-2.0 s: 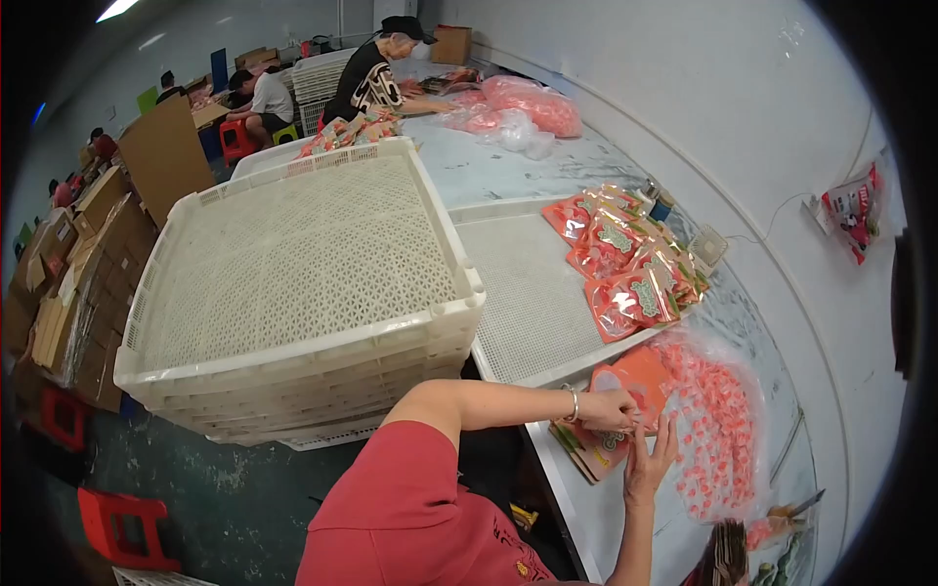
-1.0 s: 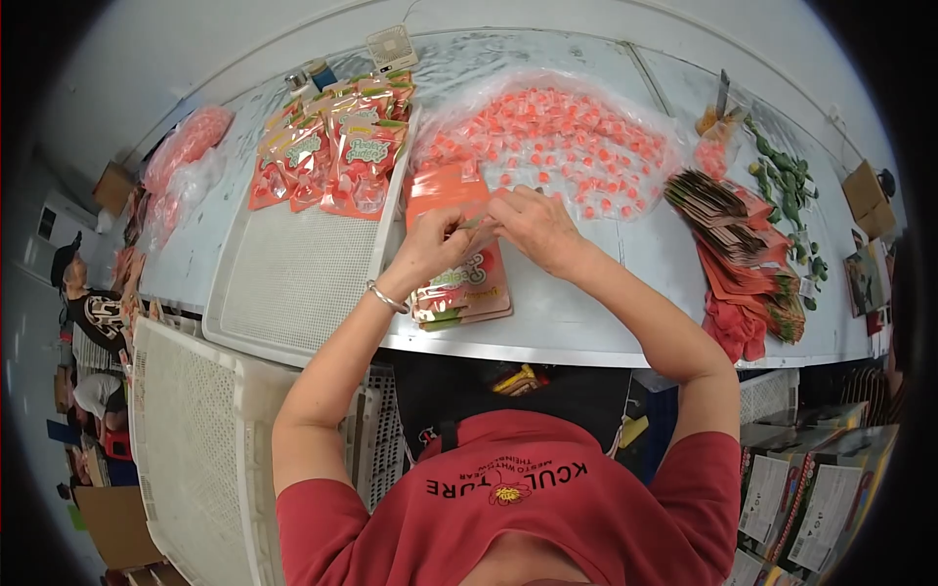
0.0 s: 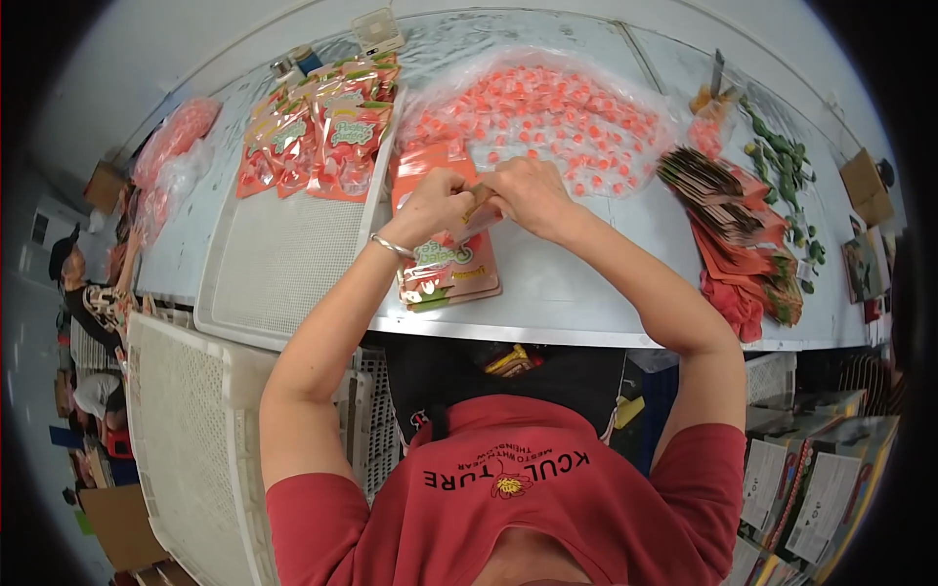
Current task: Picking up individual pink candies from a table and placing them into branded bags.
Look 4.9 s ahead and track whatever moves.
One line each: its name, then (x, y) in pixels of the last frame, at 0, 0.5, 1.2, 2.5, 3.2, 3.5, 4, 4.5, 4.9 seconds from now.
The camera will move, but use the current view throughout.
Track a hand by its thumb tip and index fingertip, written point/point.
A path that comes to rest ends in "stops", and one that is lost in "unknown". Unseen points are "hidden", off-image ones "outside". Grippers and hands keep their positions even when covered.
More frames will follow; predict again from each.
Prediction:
pink branded candy pouch: (466, 209) (462, 219) (467, 216) (478, 212) (592, 189) (580, 166) (597, 171) (479, 215) (446, 242)
handful of wrapped pink candies: hidden hidden hidden (578, 227) (639, 137) hidden hidden hidden hidden
handful of wrapped pink candies: hidden hidden hidden hidden hidden hidden hidden (616, 156) (633, 212)
left hand: (469, 199)/(462, 209) (464, 200)/(458, 204) (449, 219)/(447, 221) (453, 201)/(447, 214) (581, 174)/(565, 188) (559, 157)/(556, 173) (572, 160)/(573, 165) (458, 208)/(448, 227) (422, 231)/(412, 248)
right hand: (495, 200)/(491, 195) (494, 216)/(489, 203) (524, 164)/(517, 182) (550, 230)/(560, 211) (646, 102)/(640, 116) (582, 170)/(579, 159) (584, 202)/(587, 187) (585, 174)/(600, 155) (626, 198)/(630, 179)

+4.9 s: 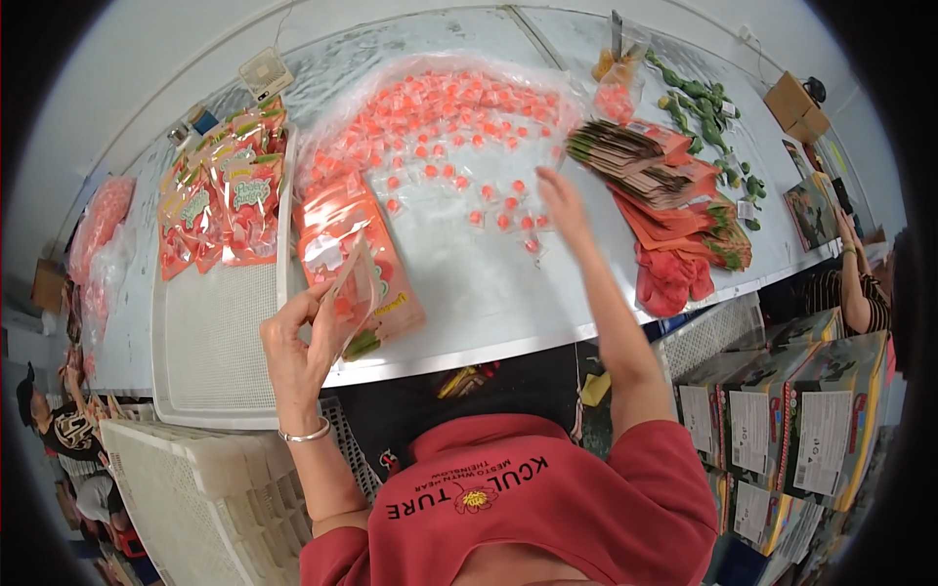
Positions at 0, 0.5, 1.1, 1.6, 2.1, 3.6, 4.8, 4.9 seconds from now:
pink branded candy pouch: (349, 300) (370, 305) (353, 288) (357, 307) (376, 301) (488, 196) (347, 283) (364, 270)
handful of wrapped pink candies: hidden hidden hidden hidden hidden hidden (475, 224) (496, 224)
left hand: (322, 297)/(318, 316) (340, 305)/(338, 315) (287, 282)/(294, 301) (300, 295)/(302, 320) (316, 281)/(319, 302) (467, 199)/(463, 209) (281, 270)/(283, 297) (296, 257)/(297, 287)
right hand: (536, 191)/(536, 170) (513, 173)/(513, 161) (571, 184)/(558, 177) (492, 226)/(494, 219) (553, 198)/(550, 185) (499, 262)/(483, 223) (462, 225)/(464, 206) (491, 216)/(493, 195)

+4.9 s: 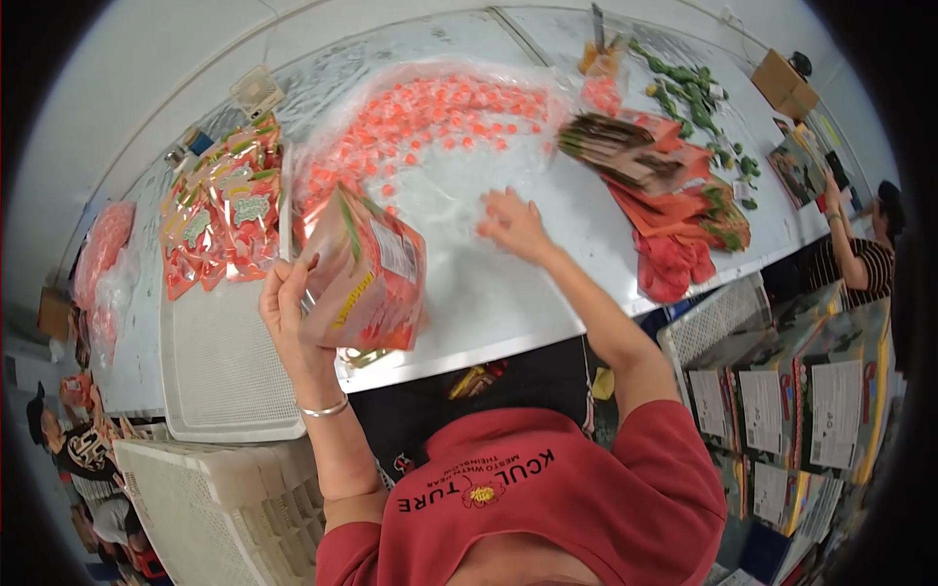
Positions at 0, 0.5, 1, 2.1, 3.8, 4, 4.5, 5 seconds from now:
pink branded candy pouch: (366, 274) (390, 264) (490, 220) (482, 263) (427, 302) (407, 297) (374, 287) (197, 254)
handful of wrapped pink candies: (495, 223) (505, 186) (518, 137) hidden hidden hidden hidden hidden
left hand: (299, 265)/(301, 294) (320, 244)/(322, 268) (463, 187)/(457, 204) (463, 178)/(485, 195) (407, 243)/(410, 231) (385, 250)/(387, 238) (334, 252)/(345, 239) (231, 275)/(168, 298)
right hand: (490, 215)/(490, 194) (472, 238)/(471, 217) (524, 105)/(512, 121) (503, 288)/(506, 235) (427, 249)/(435, 234) (427, 249)/(434, 235) (423, 222)/(429, 214) (220, 186)/(220, 184)

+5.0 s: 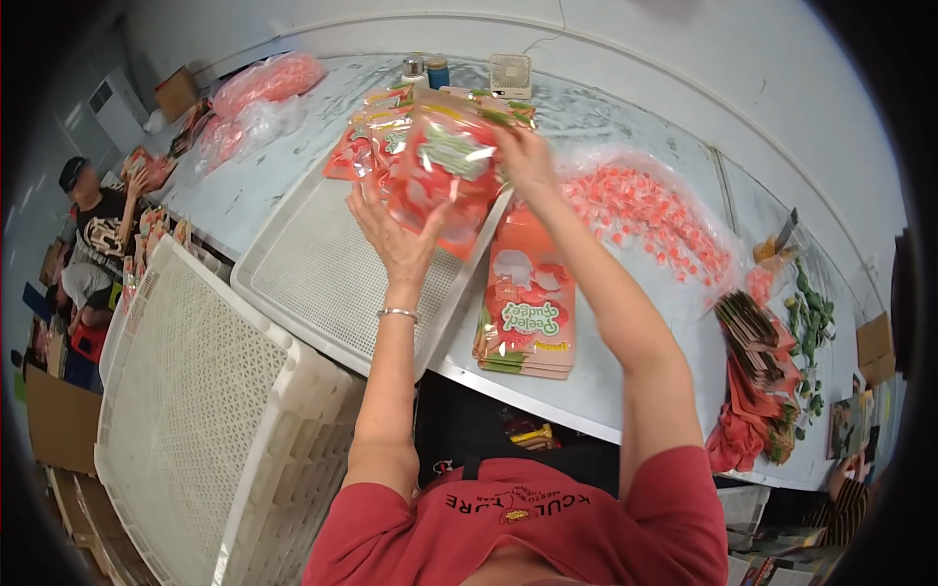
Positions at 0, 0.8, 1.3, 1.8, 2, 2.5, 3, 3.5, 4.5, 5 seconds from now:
pink branded candy pouch: (528, 297) (528, 297) (528, 297) (541, 288) (545, 292) (543, 286) (541, 270) (541, 292) (570, 292) (549, 307)
handful of wrapped pink candies: hidden hidden hidden hidden hidden hidden hidden hidden (672, 330) (654, 341)
left hand: (446, 209)/(369, 175) (459, 201)/(425, 160) (507, 262)/(505, 239) (527, 326)/(533, 311) (533, 338)/(536, 319) (553, 349)/(550, 330) (546, 298)/(538, 290) (547, 305)/(542, 303) (570, 270)/(559, 277) (548, 304)/(535, 306)
right hand: (490, 134)/(485, 131) (614, 217)/(633, 199) (627, 284)/(644, 258) (629, 322)/(638, 307) (603, 314)/(609, 295) (586, 329)/(575, 307) (579, 299)/(574, 285) (569, 309)/(572, 303) (572, 335)/(576, 319) (620, 328)/(628, 320)

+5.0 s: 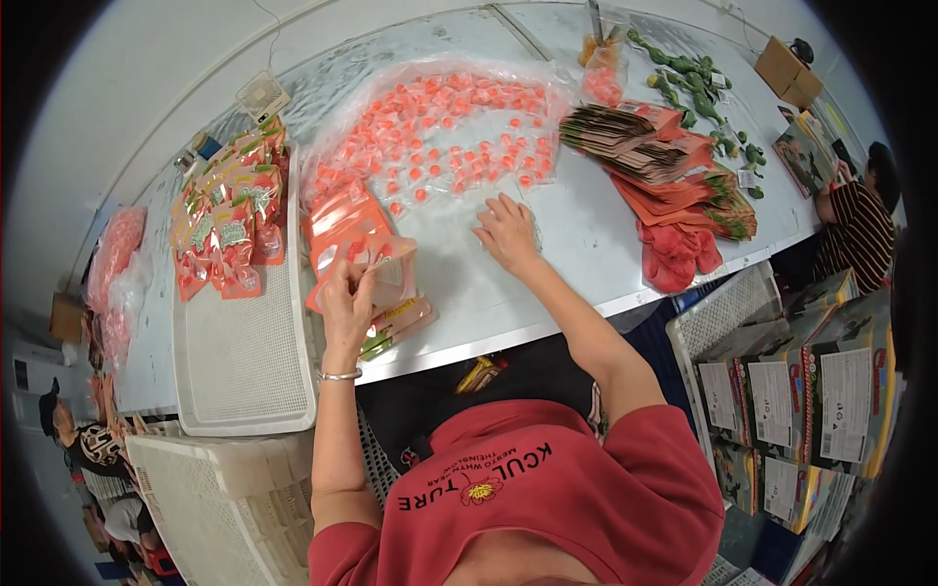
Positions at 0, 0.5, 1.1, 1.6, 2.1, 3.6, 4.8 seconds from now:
pink branded candy pouch: (369, 274) (367, 277) (437, 204) (463, 216) (449, 191) (400, 261) (389, 271)
handful of wrapped pink candies: (507, 224) (505, 242) (538, 146) hidden hidden hidden hidden
left hand: (372, 270)/(362, 281) (358, 269)/(356, 274) (412, 184)/(414, 194) (439, 167)/(439, 173) (418, 172)/(418, 187) (342, 236)/(341, 265) (324, 249)/(329, 272)
right hand: (484, 229)/(488, 216) (522, 212)/(524, 193) (535, 120)/(528, 128) (457, 168)/(457, 153) (527, 194)/(520, 179) (513, 180)/(511, 168) (513, 185)/(518, 178)

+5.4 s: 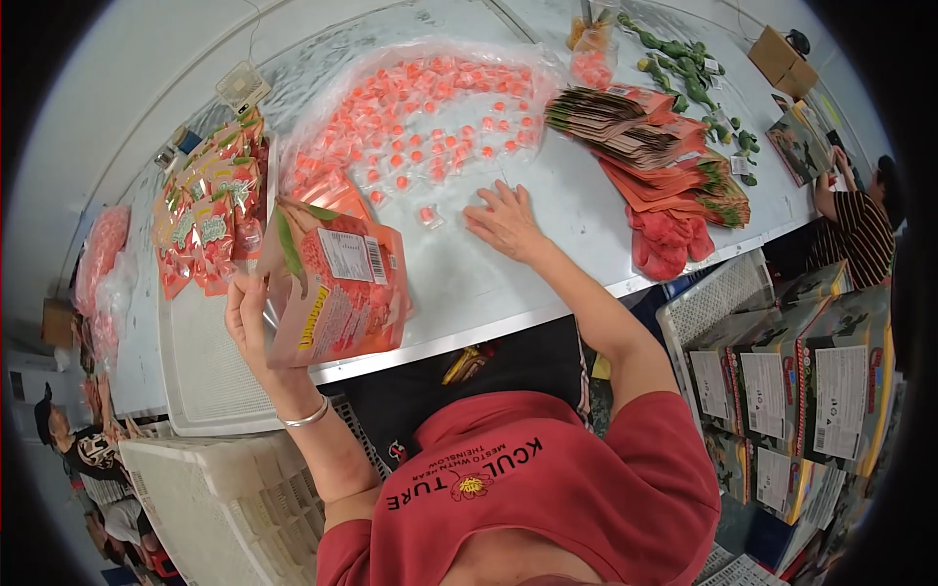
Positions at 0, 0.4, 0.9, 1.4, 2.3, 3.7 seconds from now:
pink branded candy pouch: (334, 286) (316, 295) (333, 275) (475, 238) (363, 164) (339, 287)
handful of wrapped pink candies: (495, 217) (508, 224) (498, 225) (484, 114) hidden hidden
left hand: (251, 275)/(261, 294) (233, 284)/(244, 298) (258, 260)/(268, 278) (447, 182)/(445, 202) (327, 156)/(330, 171) (272, 277)/(279, 306)
right hand: (472, 236)/(466, 203) (547, 126)/(533, 115) (483, 224)/(482, 203) (469, 107)/(462, 105) (425, 232)/(409, 190) (425, 257)/(418, 239)

